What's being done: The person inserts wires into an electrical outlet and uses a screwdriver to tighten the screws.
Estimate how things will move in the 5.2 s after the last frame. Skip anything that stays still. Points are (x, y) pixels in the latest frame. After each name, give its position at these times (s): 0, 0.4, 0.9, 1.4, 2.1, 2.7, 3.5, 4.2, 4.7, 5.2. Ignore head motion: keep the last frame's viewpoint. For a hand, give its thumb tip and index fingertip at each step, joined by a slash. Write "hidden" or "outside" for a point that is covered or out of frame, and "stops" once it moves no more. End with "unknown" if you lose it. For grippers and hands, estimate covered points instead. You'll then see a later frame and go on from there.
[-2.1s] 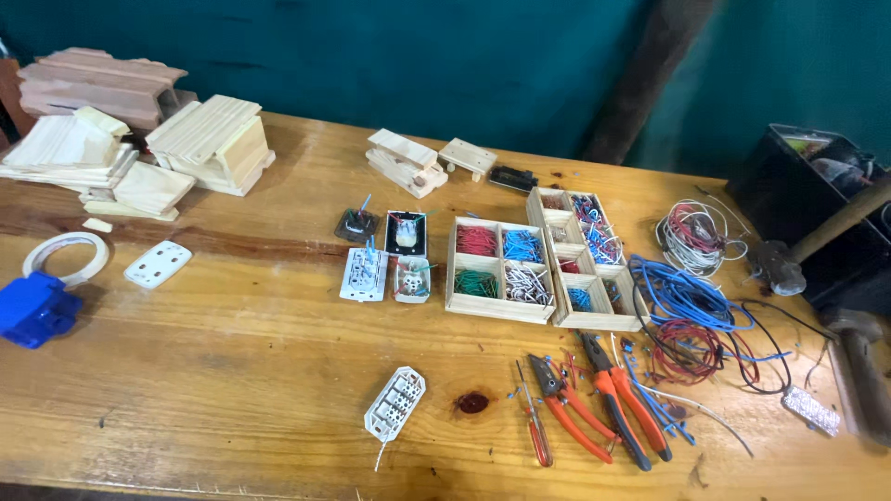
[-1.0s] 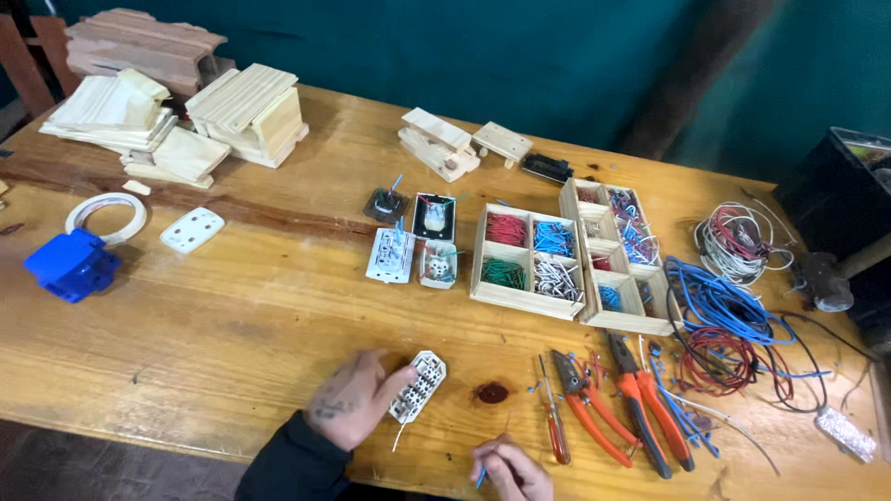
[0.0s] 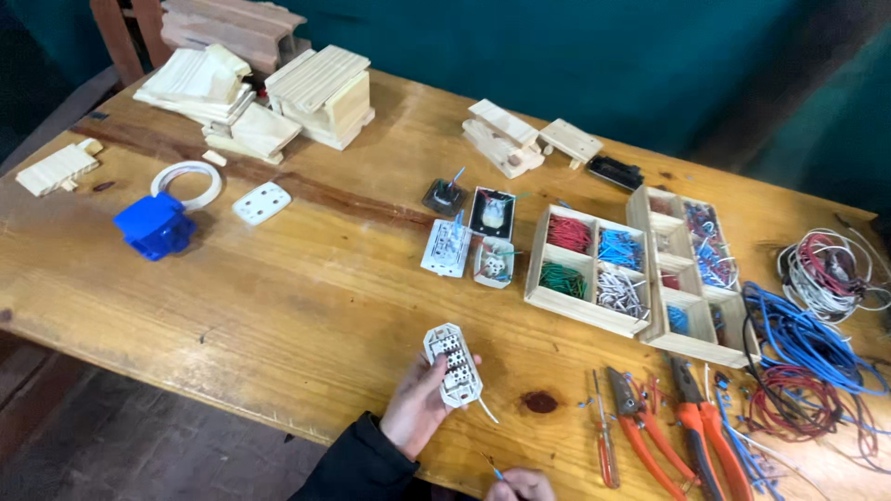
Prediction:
white triple electrical outlet: (452, 366) (448, 367) (449, 372) (450, 375) (458, 376) (463, 377) stops
short blue wire: (552, 453) (539, 437) (509, 445) (506, 445) (510, 446) (514, 446) (505, 439) (497, 433) stops
left hand: (444, 362)/(457, 344) (429, 360)/(457, 351) (440, 367)/(458, 354) (446, 372)/(455, 355) (461, 387)/(449, 369) (466, 396)/(452, 372) (472, 401)/(457, 376) (470, 402)/(458, 373) stops

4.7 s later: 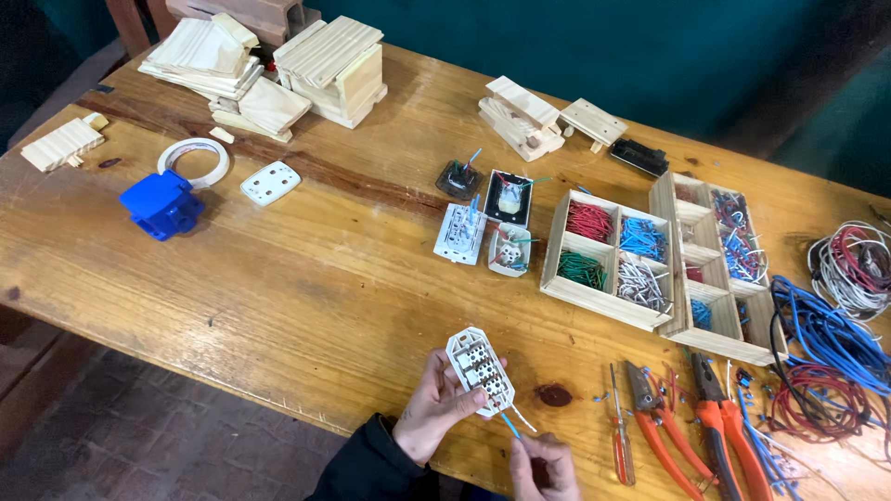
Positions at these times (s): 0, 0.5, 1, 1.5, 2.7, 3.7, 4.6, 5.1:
left hand: (484, 395)/(472, 363) (483, 395)/(466, 360) (481, 397)/(475, 344) (483, 400)/(477, 348) (468, 380)/(466, 342) (471, 386)/(473, 344) (480, 396)/(484, 356) (485, 399)/(486, 356)
right hand: (514, 444)/(520, 443) (516, 442)/(522, 439) (527, 446)/(522, 437) (525, 445)/(523, 440) (506, 458)/(502, 450) (507, 447)/(485, 453) (504, 443)/(480, 452) (501, 442)/(479, 450)

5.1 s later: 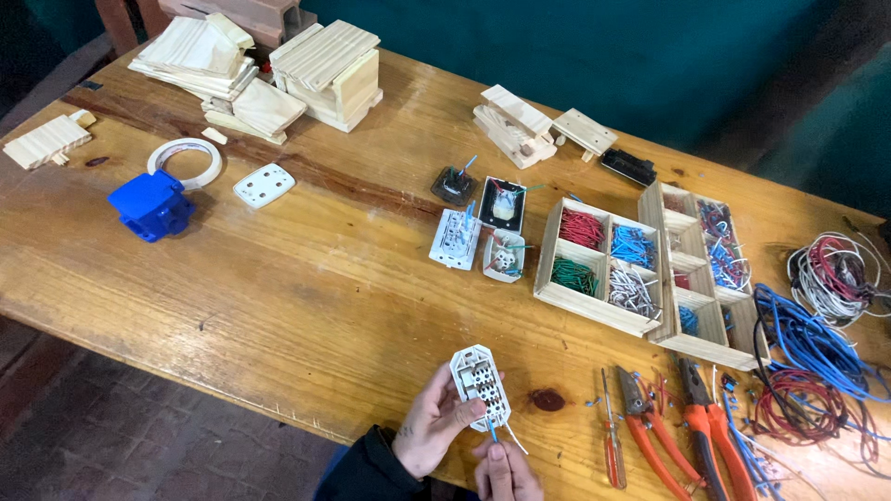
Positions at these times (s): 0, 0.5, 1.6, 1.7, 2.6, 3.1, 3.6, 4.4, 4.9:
white triple electrical outlet: (480, 388) (483, 391) (483, 391) (482, 392) (479, 403) (458, 393) (463, 401) stops
short blue wire: (493, 431) (493, 433) hidden hidden (478, 456) (448, 444) (445, 451) (452, 453) (454, 456)
orange-handled screwdriver: (611, 438) (611, 438) (611, 438) (611, 438) (611, 438) (603, 453) (597, 465) (513, 431) (525, 413)
left hand: (481, 405)/(482, 362) (484, 408)/(487, 366) (486, 415)/(484, 374) (488, 418)/(486, 375) (481, 413)/(486, 377) (451, 373)/(481, 372) (461, 385)/(486, 381) (467, 388)/(478, 352) (460, 385)/(472, 359)
right hand: (496, 448)/(472, 455) (489, 452)/(468, 463) (485, 403)/(479, 384) (485, 401)/(475, 388) (586, 444)/(581, 442) unknown

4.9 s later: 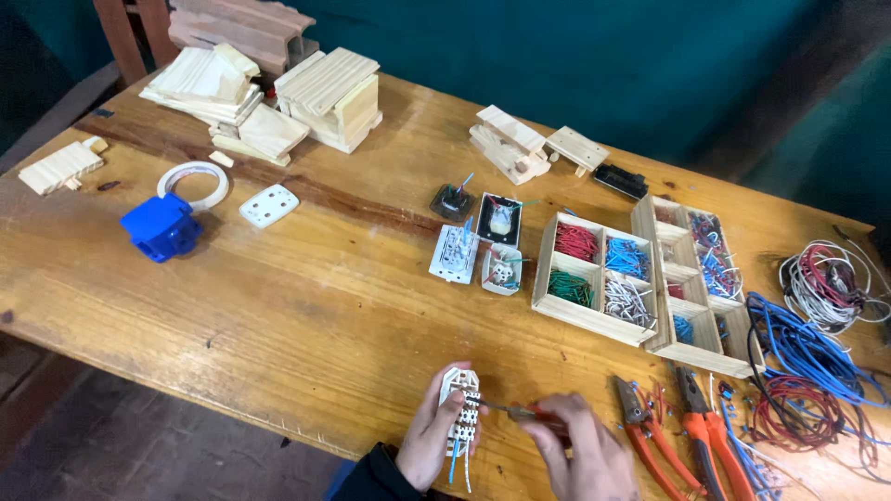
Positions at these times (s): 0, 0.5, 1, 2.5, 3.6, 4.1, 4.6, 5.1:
orange-handled screwdriver: (519, 413) (508, 403) (496, 393) (465, 380) (464, 393) (492, 373) (480, 372) (460, 370)
left hand: (459, 392)/(470, 367) (459, 390)/(468, 365) (455, 390)/(465, 366) (440, 383)/(451, 359) (446, 384)/(458, 362) stops
right hand: (527, 425)/(547, 404) (499, 427)/(521, 392) (504, 408)/(531, 388) (495, 380)/(479, 345) (497, 411)/(473, 381) (485, 384)/(489, 336) (482, 403)/(491, 373) (509, 412)/(477, 388)

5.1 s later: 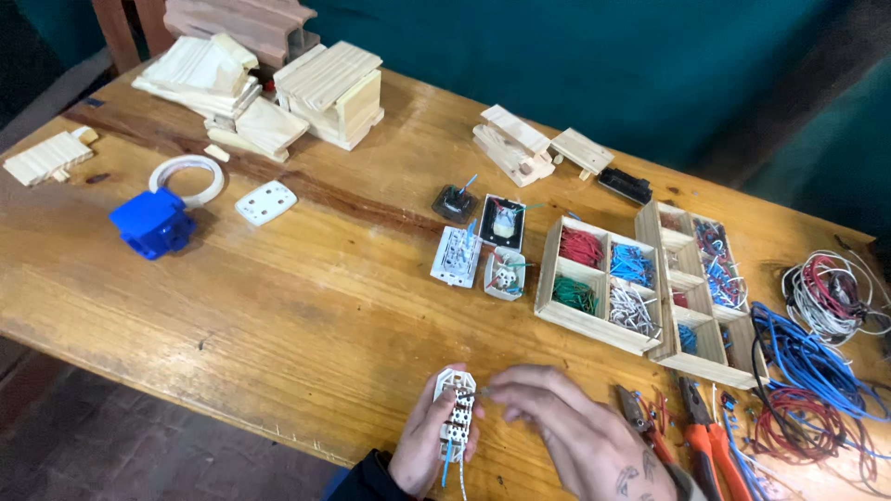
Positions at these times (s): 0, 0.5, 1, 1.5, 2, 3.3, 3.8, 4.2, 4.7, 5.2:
orange-handled screwdriver: (486, 394) (486, 399) (490, 404) (495, 410) (518, 407) (531, 447) (516, 442) (525, 435) (515, 430) (507, 430)
right hand: (522, 428)/(489, 402) (492, 397)/(487, 380) (494, 418)/(482, 392) (521, 434)/(496, 411) (491, 414)/(527, 407) (553, 468)/(551, 450) (531, 464)/(513, 436) (531, 454)/(539, 412) (512, 437)/(536, 431) (509, 456)/(514, 418)

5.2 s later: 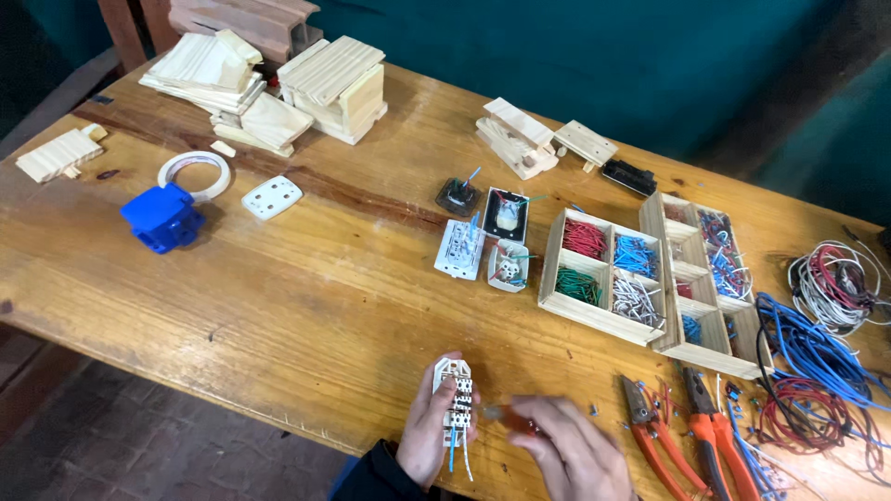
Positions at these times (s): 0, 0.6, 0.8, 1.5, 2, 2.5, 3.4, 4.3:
orange-handled screwdriver: (507, 416) (514, 414) (521, 414) (513, 412) (516, 410) (552, 442) (521, 444) (517, 434)
right hand: (509, 442)/(514, 405) (524, 430)/(524, 405) (517, 428)/(537, 401) (518, 418)/(543, 413) (513, 421)/(533, 398) (573, 459)/(591, 431) (530, 454)/(531, 441) (530, 448)/(535, 424)

